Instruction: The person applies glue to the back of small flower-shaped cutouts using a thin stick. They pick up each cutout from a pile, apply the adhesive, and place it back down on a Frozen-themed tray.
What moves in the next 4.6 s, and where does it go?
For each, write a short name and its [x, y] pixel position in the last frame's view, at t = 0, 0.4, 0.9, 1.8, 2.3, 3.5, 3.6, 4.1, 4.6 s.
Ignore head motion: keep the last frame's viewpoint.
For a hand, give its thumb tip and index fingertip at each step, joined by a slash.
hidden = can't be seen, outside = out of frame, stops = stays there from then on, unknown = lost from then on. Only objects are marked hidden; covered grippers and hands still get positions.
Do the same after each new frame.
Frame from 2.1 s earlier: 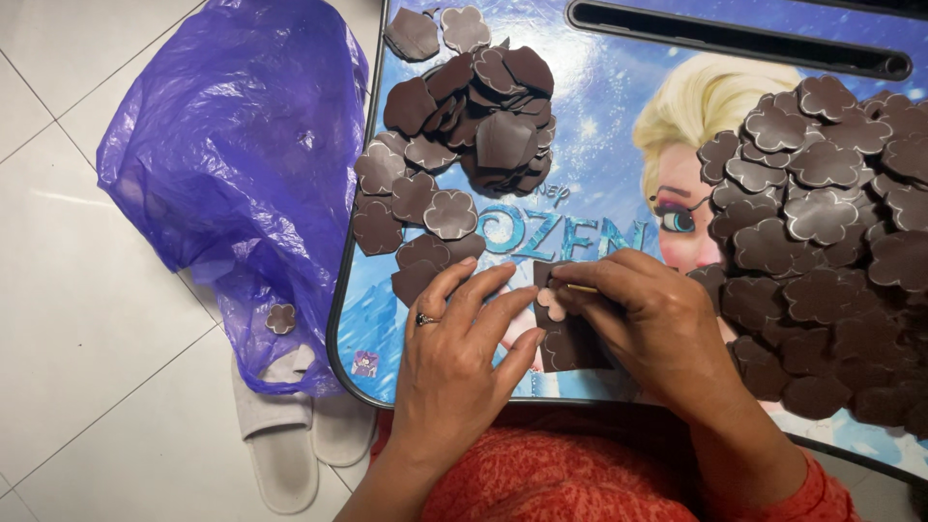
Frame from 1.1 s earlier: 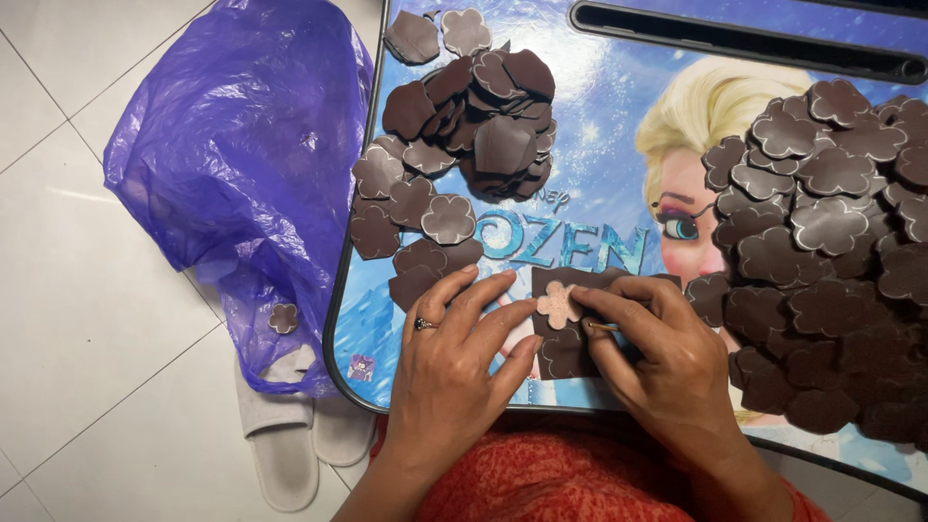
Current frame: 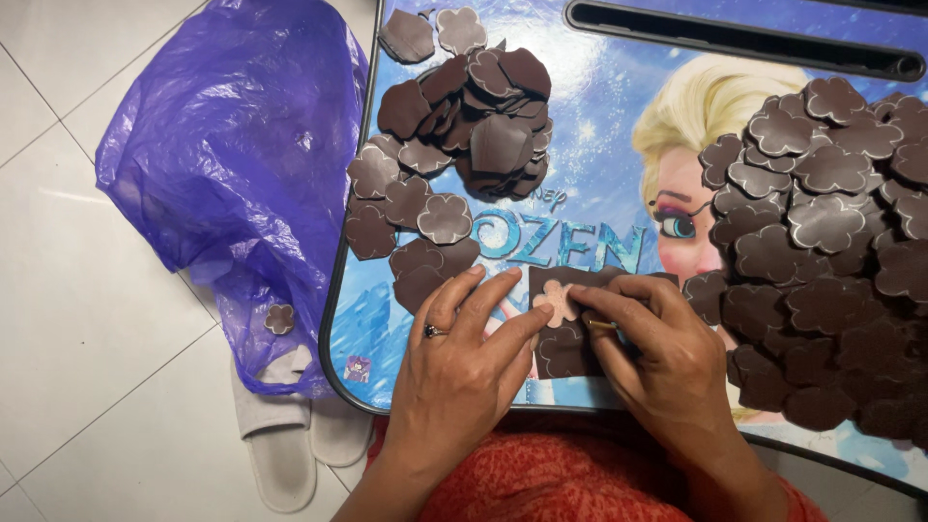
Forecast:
pale pink flower template: [555, 303] [560, 305] [560, 305] [562, 310] [567, 313] [556, 314] [569, 315] [634, 319] [704, 323]
irregular brown leather scrap: [576, 313] [576, 313] [576, 313] [576, 313] [576, 313] [586, 315] [577, 326] [622, 333] [630, 324]
thin golden stick: [602, 325] [603, 323] [605, 324] [608, 332] [866, 398] [665, 315] [643, 332] [769, 344] [752, 343]
left hand: [530, 343]/[540, 306] [550, 335]/[545, 309] [547, 336]/[545, 308] [552, 333]/[542, 298] [584, 365]/[571, 309] [585, 367]/[563, 297] [572, 350]/[557, 292] [648, 355]/[647, 309] [681, 344]/[681, 295]
right hand: [593, 329]/[583, 289] [589, 328]/[587, 284] [588, 328]/[589, 287] [588, 332]/[591, 292] [883, 373]/[795, 348] [640, 330]/[655, 291] [627, 340]/[641, 300] [745, 340]/[764, 311] [722, 346]/[746, 305]

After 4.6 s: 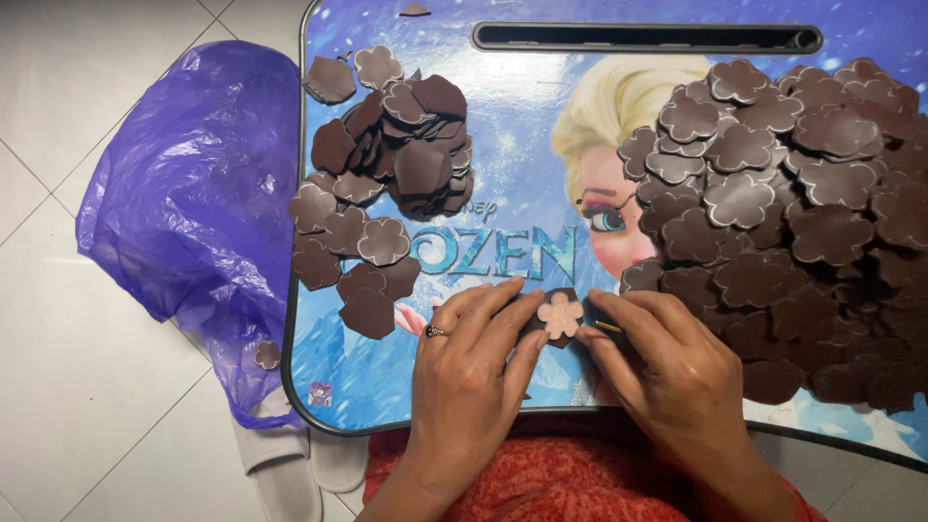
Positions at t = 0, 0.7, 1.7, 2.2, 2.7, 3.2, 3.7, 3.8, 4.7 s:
pale pink flower template: [560, 315] [539, 307] [545, 310] [553, 327] [561, 311] [534, 312] [534, 308] [535, 307] [525, 312]
irregular brown leather scrap: [529, 322] [510, 317] [514, 311] [516, 315] [515, 311] [500, 307] [502, 306] [503, 304] [500, 313]
thin golden stick: [609, 328] [580, 308] [587, 304] [588, 328] [598, 304] [558, 297] [568, 301] [573, 301] [561, 310]
left hand: [541, 336]/[531, 292] [522, 335]/[508, 293] [533, 335]/[517, 305] [526, 339]/[516, 284] [509, 339]/[506, 315] [506, 333]/[496, 320] [508, 333]/[496, 317] [509, 332]/[497, 316] [489, 324]/[488, 313]
right hand: [587, 334]/[598, 293] [551, 334]/[564, 289] [564, 304]/[569, 278] [567, 333]/[573, 302] [586, 313]/[574, 281] [547, 311]/[539, 281] [547, 303]/[544, 277] [551, 301]/[548, 278] [531, 306]/[536, 287]

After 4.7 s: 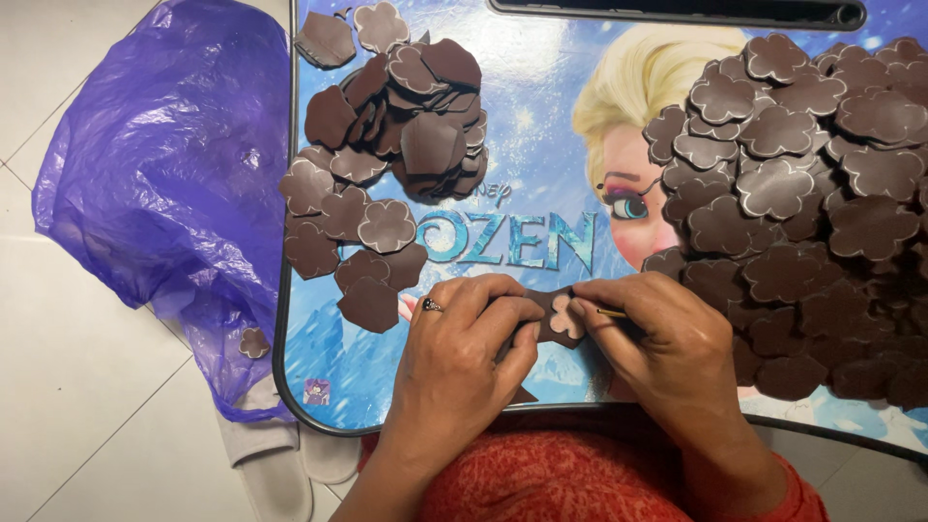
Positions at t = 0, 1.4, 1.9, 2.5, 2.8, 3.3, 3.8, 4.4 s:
thin golden stick: [612, 313] [628, 332] [628, 333] [640, 329] [634, 333] [630, 334] stops
left hand: [529, 329]/[529, 316] [535, 327]/[544, 300] [546, 330]/[543, 304] [557, 327]/[551, 306] [554, 327]/[548, 303] [530, 323]/[540, 300] [521, 328]/[535, 300] [543, 328]/[527, 300]
right hand: [576, 307]/[582, 286] [595, 329]/[602, 299] [595, 330]/[601, 301] [613, 325]/[613, 296] [609, 327]/[611, 296] [602, 328]/[600, 300] [592, 325]/[595, 298] [593, 325]/[597, 299]

